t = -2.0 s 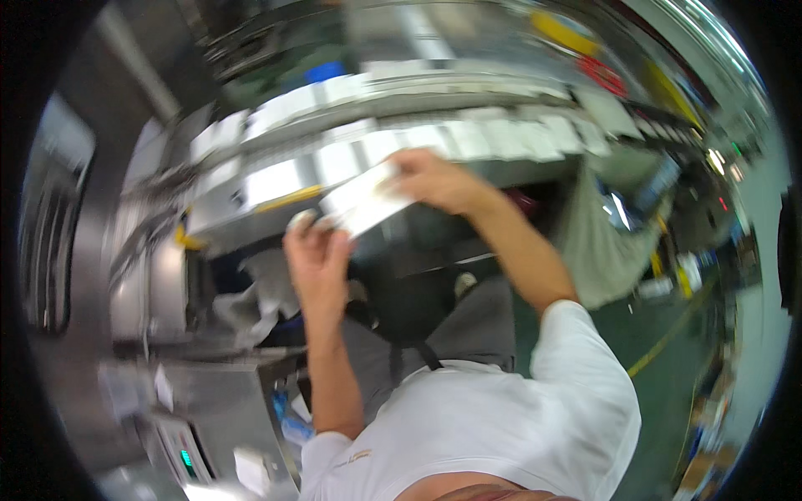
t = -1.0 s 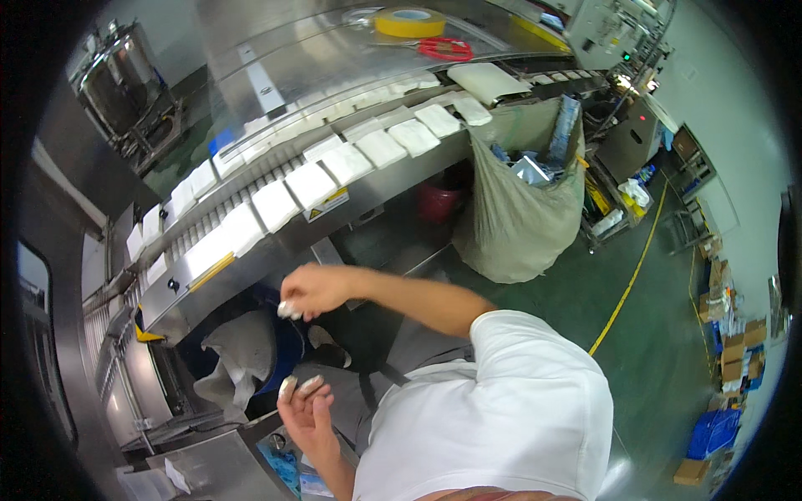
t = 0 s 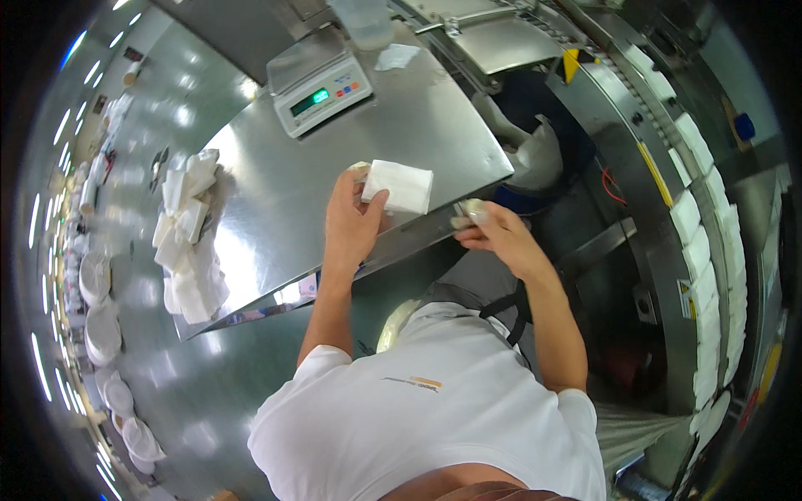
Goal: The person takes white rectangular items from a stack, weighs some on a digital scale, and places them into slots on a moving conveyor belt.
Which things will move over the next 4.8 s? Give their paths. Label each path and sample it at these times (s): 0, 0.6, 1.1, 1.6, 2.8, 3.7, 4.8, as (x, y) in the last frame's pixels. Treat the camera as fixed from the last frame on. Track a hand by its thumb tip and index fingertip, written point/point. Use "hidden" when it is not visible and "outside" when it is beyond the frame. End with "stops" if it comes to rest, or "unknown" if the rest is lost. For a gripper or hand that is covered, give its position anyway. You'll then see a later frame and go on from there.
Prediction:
white folded wipe stack: (399, 187) (538, 272) (613, 324) (628, 356) (628, 344) (646, 369) (438, 136)
left hand: (383, 193)/(370, 174) (500, 294)/(519, 233) (574, 304)/(589, 264) (601, 309)/(597, 306) (607, 264)/(612, 261) (603, 369)/(627, 349) (441, 148)/(436, 131)
right hand: (477, 209)/(464, 210) (535, 281)/(544, 255) (592, 322)/(603, 301) (585, 372)/(621, 346) (622, 352)/(631, 337) (628, 380)/(652, 364) (463, 167)/(464, 119)

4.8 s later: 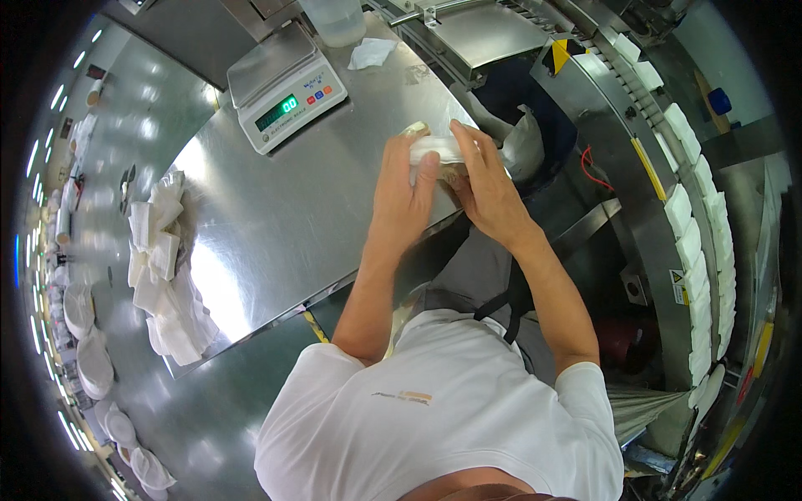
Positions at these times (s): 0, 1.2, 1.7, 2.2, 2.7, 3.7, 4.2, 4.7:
white folded wipe stack: (436, 150) (583, 254) (630, 314) (640, 344) (558, 210) (504, 200) (601, 261) (686, 227)
left hand: (433, 157)/(425, 137) (571, 250)/(569, 214) (637, 302)/(630, 295) (652, 310)/(643, 309) (532, 192)/(541, 169) (489, 179)/(490, 167) (602, 254)/(605, 221) (692, 222)/(688, 186)
right hand: (457, 175)/(458, 124) (606, 261)/(627, 238) (654, 325)/(665, 303) (643, 361)/(660, 341) (579, 238)/(597, 205) (527, 207)/(526, 162) (617, 279)/(622, 247) (692, 246)/(691, 233)

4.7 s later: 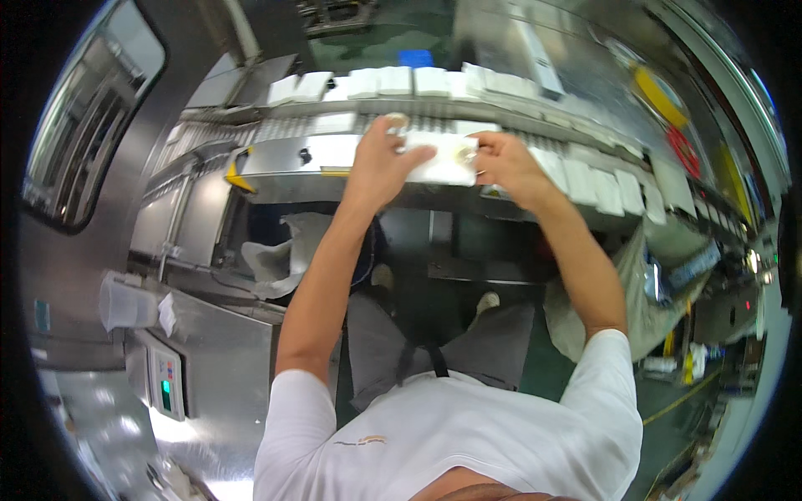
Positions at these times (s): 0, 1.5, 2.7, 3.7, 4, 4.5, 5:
white folded wipe stack: hidden (379, 109) (335, 309) (350, 288) (382, 244) (428, 102) (537, 143)
white folded wipe stack: hidden hidden (312, 134) (369, 123) (369, 123) hidden hidden
left hand: (432, 153)/(403, 129) (343, 267)/(326, 242) (332, 314)/(317, 293) (347, 294)/(330, 271) (369, 246)/(350, 220) (392, 272)/(373, 245) (398, 330)/(383, 300)
right hand: (465, 161)/(456, 149) (373, 102)/(387, 100) (340, 125)/(353, 119) (385, 110)/(388, 109) (403, 243)/(391, 224) (449, 103)/(444, 108) (465, 182)/(464, 171)

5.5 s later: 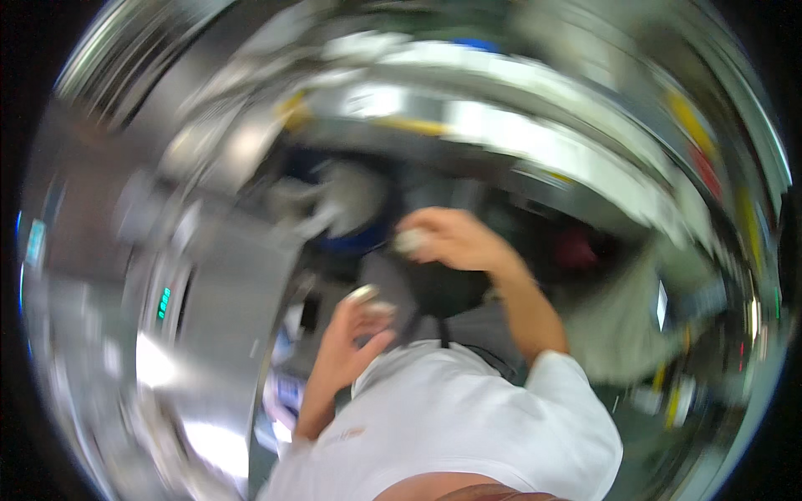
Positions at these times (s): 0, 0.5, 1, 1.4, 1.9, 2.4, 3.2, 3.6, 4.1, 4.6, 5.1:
white folded wipe stack: hidden (166, 442) (166, 442) (165, 437) (158, 428) (323, 323) (462, 282) (459, 273) (460, 226) (489, 57) hidden
left hand: (387, 338)/(370, 296) (208, 395)/(190, 393) (179, 446)/(162, 439) (176, 444)/(160, 435) (172, 434)/(165, 426) (319, 341)/(322, 308) (447, 295)/(444, 261) (445, 284)/(442, 248) (451, 228)/(435, 203) (491, 47)/(483, 48) (490, 49)/(474, 24)
right hand: (419, 247)/(401, 233) (318, 251)/(313, 249) (316, 260)/(314, 262) (321, 263)/(317, 264) (315, 284)/(308, 278) (336, 289)/(330, 286) (467, 281)/(462, 271) (472, 276)/(470, 261) (477, 239)/(474, 227) (500, 270)/(498, 260) (508, 288)/(504, 280)

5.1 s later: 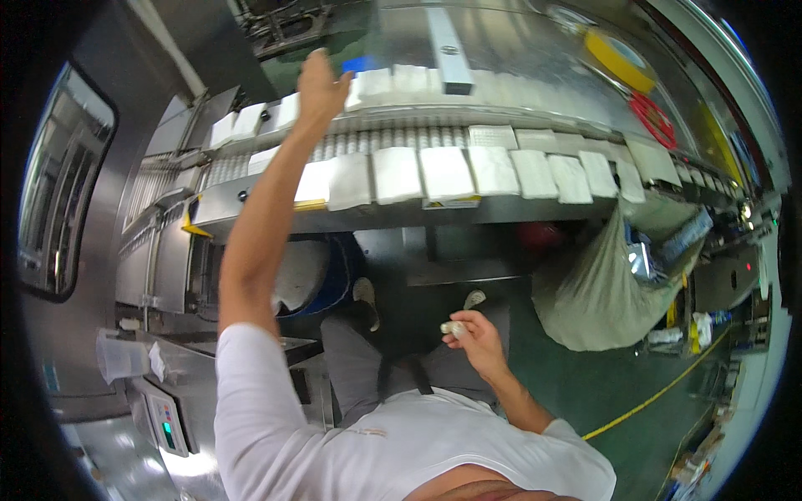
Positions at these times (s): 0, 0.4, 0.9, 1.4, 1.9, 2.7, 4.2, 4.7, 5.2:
white folded wipe stack: hidden hidden outside outside outside (249, 435) (229, 449) (367, 389) (407, 367)
white folded wipe stack: hidden hidden hidden hidden outside (232, 417) (215, 425) stops
left hand: (355, 76)/(329, 56) (320, 400)/(295, 374) outside outside outside (271, 429)/(230, 409) (259, 449)/(214, 421) (373, 386)/(351, 355) (406, 382)/(387, 350)
right hand: (456, 327)/(452, 318) (389, 339)/(378, 327) (323, 375)/(317, 371) (326, 364)/(320, 361) (328, 364)/(324, 359) (280, 426)/(250, 410) (258, 435)/(236, 425) (376, 383)/(373, 358) (433, 360)/(426, 339)

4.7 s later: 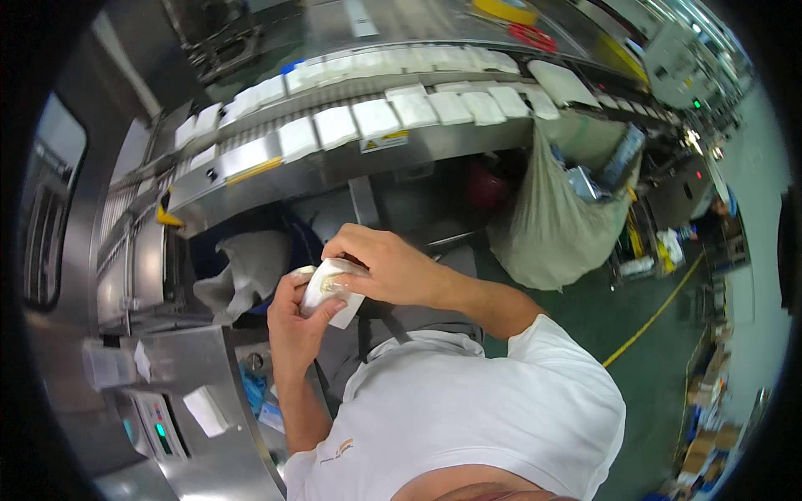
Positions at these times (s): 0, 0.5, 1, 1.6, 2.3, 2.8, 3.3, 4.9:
white folded wipe stack: (335, 292) (368, 270) (364, 264) (360, 268) (332, 198) (258, 115) (304, 118) hidden
left hand: (342, 300)/(317, 275) (371, 285)/(347, 259) (355, 270)/(334, 260) (354, 265)/(349, 250) (323, 198)/(302, 181) (230, 109)/(209, 120) (283, 239)/(268, 227) (312, 301)/(295, 286)
right hand: (342, 285)/(334, 260) (391, 261)/(380, 242) (385, 242)/(376, 229) (376, 249)/(374, 241) (351, 189)/(347, 185) (278, 101)/(284, 109) (286, 110)/(301, 114) (236, 144)/(255, 139)

